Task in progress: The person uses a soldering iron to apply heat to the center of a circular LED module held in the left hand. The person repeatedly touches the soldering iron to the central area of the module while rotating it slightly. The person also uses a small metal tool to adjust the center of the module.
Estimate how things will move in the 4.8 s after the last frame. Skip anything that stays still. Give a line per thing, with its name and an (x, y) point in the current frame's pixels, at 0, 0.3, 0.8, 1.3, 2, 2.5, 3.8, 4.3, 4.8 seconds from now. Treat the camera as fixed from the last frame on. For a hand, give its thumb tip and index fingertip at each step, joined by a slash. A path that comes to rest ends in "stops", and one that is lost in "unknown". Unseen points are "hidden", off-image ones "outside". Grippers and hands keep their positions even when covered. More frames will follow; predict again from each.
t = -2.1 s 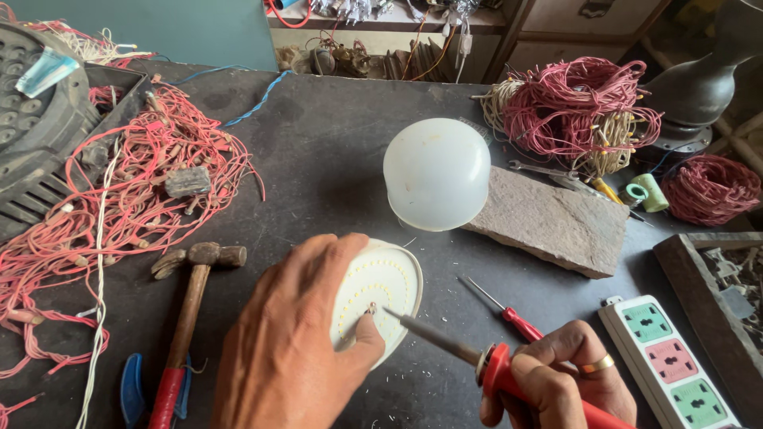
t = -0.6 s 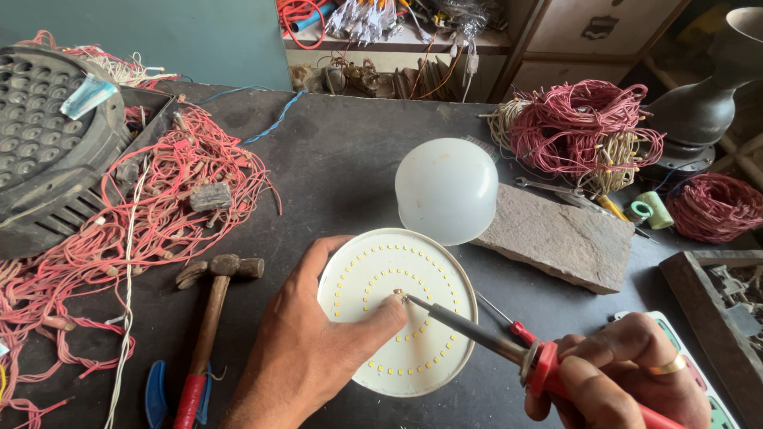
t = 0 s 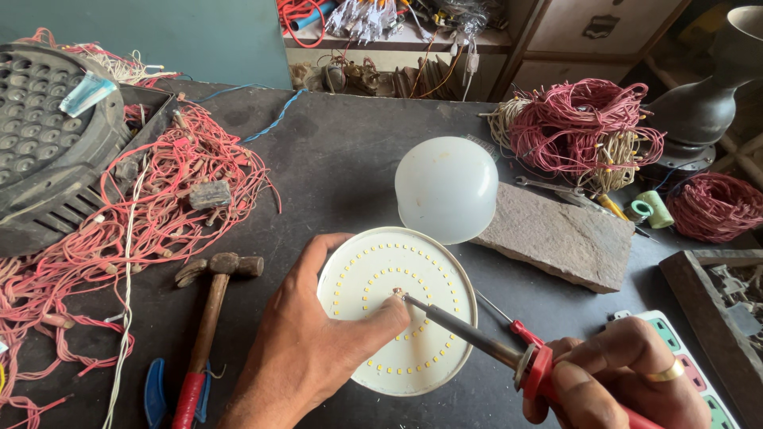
red-handled soldering iron: (535, 371) (532, 379) (528, 385) (525, 389) (524, 391) (527, 383) (527, 382) stops
right hand: (572, 365)/(585, 375) (568, 371)/(579, 378) (559, 377)/(578, 388) (558, 381)/(575, 398) (557, 379)/(572, 404) (559, 371)/(574, 379) (559, 370)/(574, 373) (558, 368)/(574, 374) (566, 373)/(581, 384)

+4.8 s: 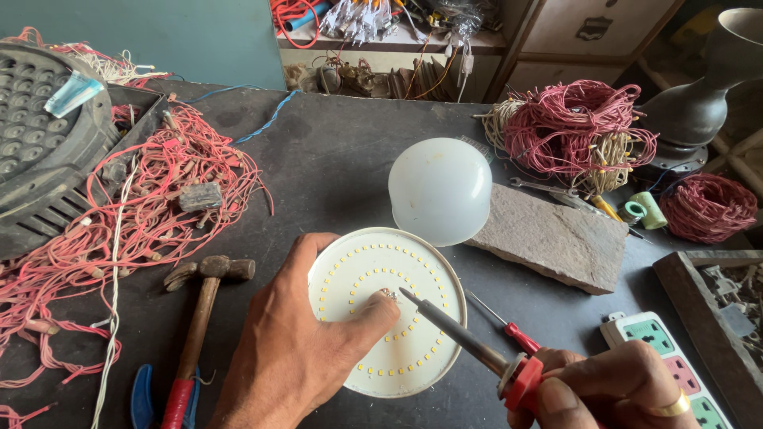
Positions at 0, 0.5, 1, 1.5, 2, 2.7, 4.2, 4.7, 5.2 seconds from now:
round white LED bulb module: (387, 311) (389, 310) (388, 309) (391, 310) (401, 320) (400, 323) (399, 322) (393, 325) (392, 326)
red-handled soldering iron: (521, 383) (511, 388) (529, 375) (538, 298) (530, 274) (524, 272) (529, 270) (523, 279) (524, 281)
left hand: (390, 301)/(350, 256) (388, 299)/(350, 254) (390, 297)/(350, 253) (391, 301)/(349, 252) (403, 310)/(358, 250) (399, 317)/(362, 250) (386, 293)/(365, 257) (393, 316)/(362, 253) (396, 317)/(359, 254)
right hand: (555, 376)/(569, 388) (545, 372)/(559, 391) (568, 363)/(585, 382) (570, 319)/(578, 304) (506, 315)/(534, 276) (479, 331)/(525, 276) (476, 339)/(526, 292) (460, 347)/(519, 301) (459, 348)/(517, 303)

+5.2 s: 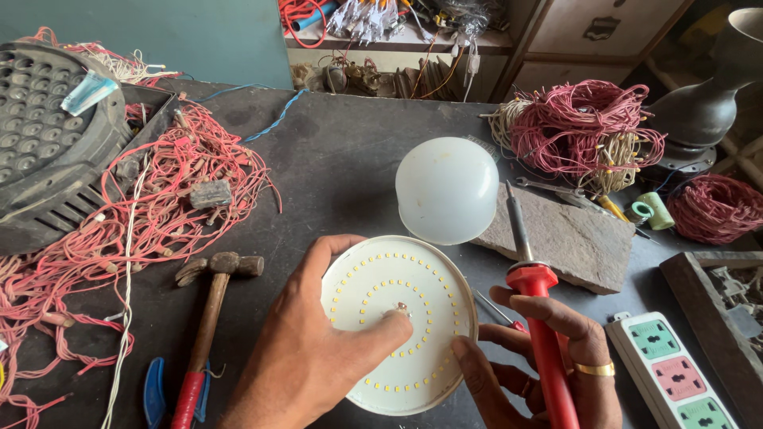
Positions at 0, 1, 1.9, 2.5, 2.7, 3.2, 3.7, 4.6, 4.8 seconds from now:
round white LED bulb module: (399, 323) (397, 326) (399, 322) (401, 322) (400, 324) (377, 306) (372, 301) stops
red-handled soldering iron: (532, 279) (529, 282) (535, 275) (536, 274) (545, 269) (547, 324) (518, 345) (505, 349) (505, 350)
left hand: (404, 313)/(367, 251) (400, 324)/(365, 256) (391, 311)/(379, 250) (397, 317)/(380, 256) (404, 316)/(375, 256) (377, 300)/(348, 247) (375, 288)/(344, 246) stops
right hand: (467, 345)/(525, 301) (464, 348)/(525, 307) (469, 341)/(530, 296) (475, 341)/(532, 296) (552, 308)/(552, 287) (630, 347)/(584, 325) (579, 371)/(559, 342) (564, 371)/(545, 354) (572, 373)/(548, 362)

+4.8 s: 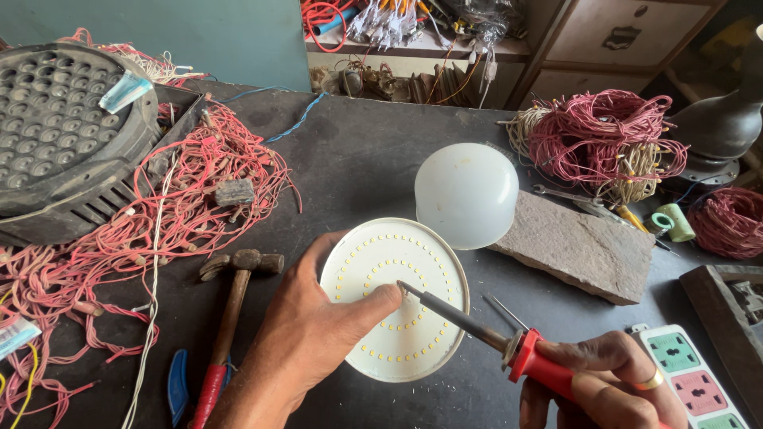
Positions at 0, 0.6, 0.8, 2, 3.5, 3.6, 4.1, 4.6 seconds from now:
red-handled soldering iron: (522, 355) (522, 357) (521, 359) (511, 362) (512, 361) (511, 360) (509, 361) (504, 364)
right hand: (591, 380)/(566, 368) (593, 387)/(580, 391) (607, 353)/(579, 377) (568, 382)/(555, 373) (583, 384)/(562, 378) (569, 375)/(544, 363) (573, 380)/(551, 362) (557, 389)/(535, 370)

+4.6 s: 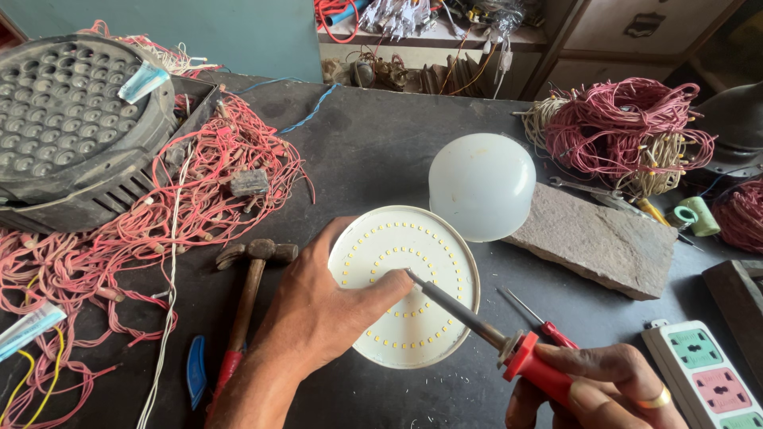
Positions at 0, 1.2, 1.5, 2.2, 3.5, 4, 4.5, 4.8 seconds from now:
round white LED bulb module: (405, 285) (403, 285) (402, 285) (405, 281) (413, 282) (430, 310) (430, 314) (430, 300)
red-handled soldering iron: (520, 355) (513, 361) (516, 359) (564, 329) (593, 271) (545, 252) (617, 240) (628, 306)
left hand: (408, 274)/(379, 231) (401, 274)/(378, 232) (399, 273)/(379, 234) (402, 266)/(375, 238) (366, 210)/(369, 223) (429, 391)/(397, 237) (427, 390)/(405, 237) (402, 329)/(397, 232)
right hand: (575, 381)/(552, 362) (560, 372)/(557, 370) (545, 384)/(561, 370) (634, 360)/(594, 334) (637, 297)/(600, 280) (488, 312)/(535, 263) (646, 314)/(622, 277) (710, 327)/(665, 310)

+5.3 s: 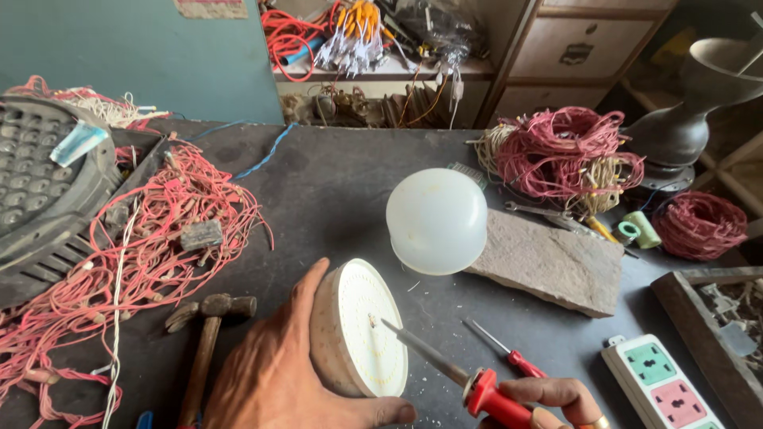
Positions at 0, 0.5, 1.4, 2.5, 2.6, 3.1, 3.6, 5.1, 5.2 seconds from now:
red-handled soldering iron: (480, 392) (475, 382) (469, 390) (453, 407) (451, 407) (444, 411) (445, 412) (476, 392) (475, 393)
left hand: (398, 411)/(312, 251) (383, 410)/(315, 265) (369, 420)/(323, 267) (370, 421)/(326, 259) (368, 422)/(325, 263) (369, 419)/(325, 262) stops
right hand: (535, 403)/(523, 395) (531, 396)/(512, 389) (524, 412)/(507, 397) (491, 401)/(500, 423) (483, 398)/(495, 424) (464, 410)/outside (467, 410)/(482, 422) (535, 395)/(518, 404) (532, 396)/(515, 409)

